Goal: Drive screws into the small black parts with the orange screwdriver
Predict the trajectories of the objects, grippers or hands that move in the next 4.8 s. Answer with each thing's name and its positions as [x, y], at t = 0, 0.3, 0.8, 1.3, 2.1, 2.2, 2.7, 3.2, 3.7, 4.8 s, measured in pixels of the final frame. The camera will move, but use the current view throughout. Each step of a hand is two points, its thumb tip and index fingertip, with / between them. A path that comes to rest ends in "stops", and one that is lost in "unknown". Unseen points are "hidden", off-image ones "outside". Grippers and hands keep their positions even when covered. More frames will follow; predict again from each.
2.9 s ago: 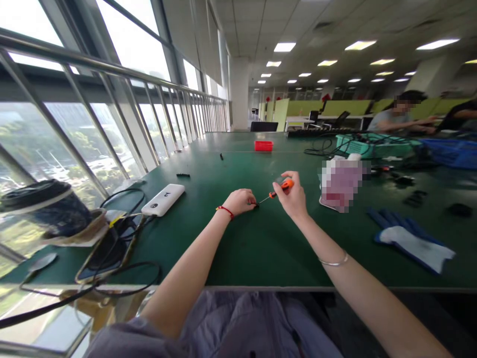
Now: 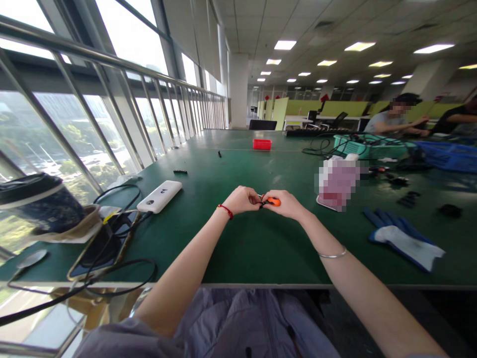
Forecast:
orange screwdriver: [271, 201] [270, 200] [281, 187] [277, 192] [274, 191] [274, 188] [275, 193] [274, 194] [276, 187] [271, 197]
small black part: [261, 203] [259, 200] [250, 202] [251, 202] [251, 202] [250, 202] [250, 202] [249, 201] [252, 202] [257, 197]
left hand: [259, 206]/[260, 206] [259, 203]/[261, 203] [250, 203]/[251, 204] [249, 204]/[250, 204] [249, 204]/[250, 205] [249, 204]/[251, 205] [249, 203]/[251, 204] [249, 202]/[250, 202] [251, 202]/[251, 202] [257, 200]/[259, 200]
right hand: [264, 206]/[262, 204] [266, 204]/[263, 202] [275, 184]/[277, 188] [272, 186]/[276, 194] [269, 191]/[276, 185] [269, 192]/[276, 185] [268, 190]/[276, 180] [266, 189]/[269, 191] [271, 187]/[271, 188] [264, 200]/[261, 197]

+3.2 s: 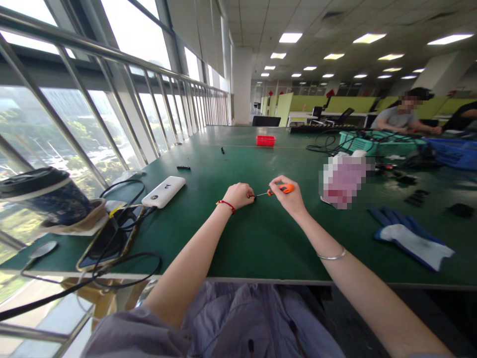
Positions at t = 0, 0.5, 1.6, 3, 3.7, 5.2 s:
small black part: [253, 197] [255, 198] [261, 193] [189, 192] [190, 192] [257, 204]
left hand: [252, 198]/[253, 198] [255, 198]/[255, 198] [261, 196]/[263, 196] [185, 189]/[185, 190] [190, 191]/[188, 192] [260, 208]/[262, 205]
right hand: [271, 185]/[273, 187] [275, 183]/[276, 184] [267, 196]/[265, 193] [272, 194]/[272, 195] [271, 195]/[271, 196] [282, 180]/[286, 183]

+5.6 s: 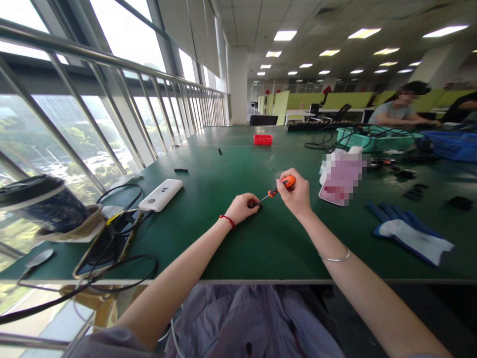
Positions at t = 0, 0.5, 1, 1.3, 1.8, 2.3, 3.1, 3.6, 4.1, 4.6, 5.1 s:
orange screwdriver: [280, 187] [280, 187] [280, 186] [280, 187] [281, 190] [278, 187] [277, 184] [267, 178] [263, 177] stops
right hand: [277, 181]/[282, 183] [278, 180]/[282, 184] [277, 181]/[281, 184] [276, 181]/[280, 184] [278, 187]/[281, 181] [274, 187]/[278, 176] [271, 186]/[277, 174] [258, 176]/[267, 177] [254, 173]/[259, 170] [254, 177]/[258, 174] [255, 179]/[260, 171]

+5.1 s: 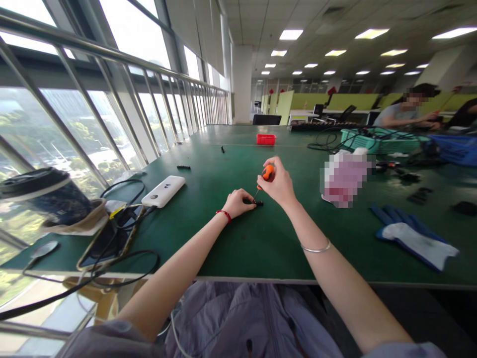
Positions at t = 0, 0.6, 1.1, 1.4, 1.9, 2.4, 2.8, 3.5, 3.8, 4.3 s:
orange screwdriver: [265, 177] [278, 176] [278, 176] [276, 175] [275, 175] [273, 174] [272, 174] [275, 178] [276, 178] [275, 174]
right hand: [259, 177]/[263, 169] [275, 167]/[279, 172] [273, 168]/[278, 172] [271, 171]/[277, 167] [271, 171]/[276, 165] [267, 173]/[275, 162] [266, 174]/[272, 166] stops

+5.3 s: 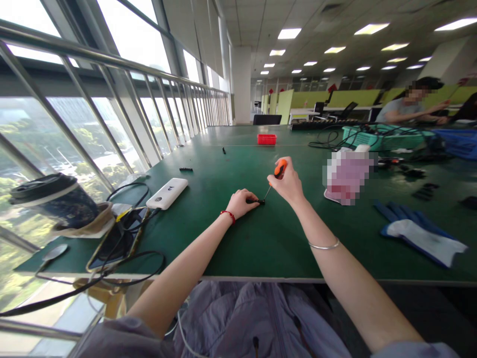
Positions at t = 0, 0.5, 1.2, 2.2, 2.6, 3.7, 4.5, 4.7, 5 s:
orange screwdriver: [277, 174] [275, 176] [272, 175] [273, 173] [274, 174] [267, 188] stops
small black part: [259, 202] [259, 201] [259, 201] [261, 202] [260, 198] [256, 191] [257, 193] stops
right hand: [270, 177]/[276, 166] [265, 175]/[272, 169] [264, 178]/[269, 169] [264, 175]/[268, 177] [267, 178]/[273, 168] [261, 194]/[260, 189] [262, 198]/[260, 195] stops

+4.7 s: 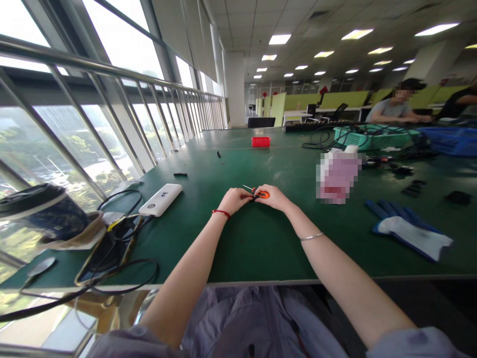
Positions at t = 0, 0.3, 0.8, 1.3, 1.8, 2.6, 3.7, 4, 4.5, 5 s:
orange screwdriver: [260, 194] [259, 194] [260, 194] [263, 192] [263, 191] [270, 184] stops
small black part: [251, 196] [251, 198] [254, 197] [254, 194] [254, 195] [255, 201] [187, 200] stops
left hand: [251, 199]/[254, 199] [250, 200]/[254, 200] [249, 198]/[253, 199] [249, 193]/[252, 194] [250, 193]/[254, 189] [254, 202]/[254, 202] [185, 197]/[182, 196] stops
right hand: [256, 201]/[255, 197] [256, 201]/[254, 198] [255, 201]/[255, 198] [255, 195]/[255, 195] [256, 193]/[254, 194] [265, 186]/[263, 188] [266, 190]/[264, 191] stops

